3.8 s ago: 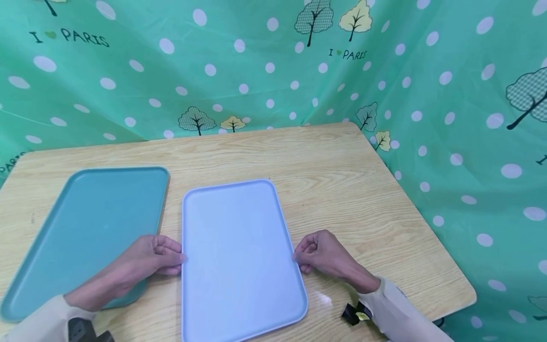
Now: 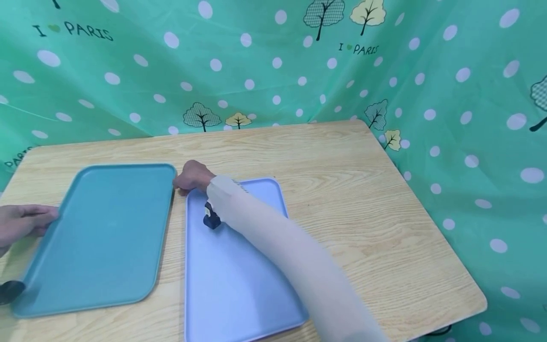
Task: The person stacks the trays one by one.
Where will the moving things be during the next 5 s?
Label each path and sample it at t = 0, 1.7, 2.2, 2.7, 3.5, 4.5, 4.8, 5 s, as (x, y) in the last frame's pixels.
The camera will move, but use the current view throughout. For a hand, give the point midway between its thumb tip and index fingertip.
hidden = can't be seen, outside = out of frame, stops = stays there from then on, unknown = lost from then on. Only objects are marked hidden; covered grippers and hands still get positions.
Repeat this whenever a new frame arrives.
teal plastic tray: (103, 234) (106, 231) (112, 229) (142, 230) (189, 237) (228, 248) (231, 250) (232, 251)
right hand: (175, 188) (169, 179) (179, 175) (204, 176) (244, 182) (274, 196) stops

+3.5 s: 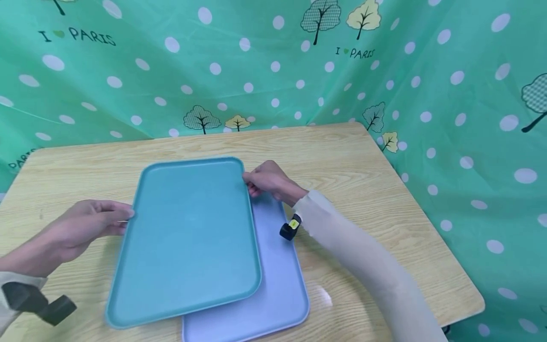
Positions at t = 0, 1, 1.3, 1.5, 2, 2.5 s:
teal plastic tray: (188, 237) (225, 248) (229, 250) (229, 250) (237, 253) hidden
left hand: (129, 216) (168, 228) (171, 232) (172, 233) (177, 236) unknown
right hand: (242, 183) (272, 196) (273, 197) (274, 198) (279, 203) unknown

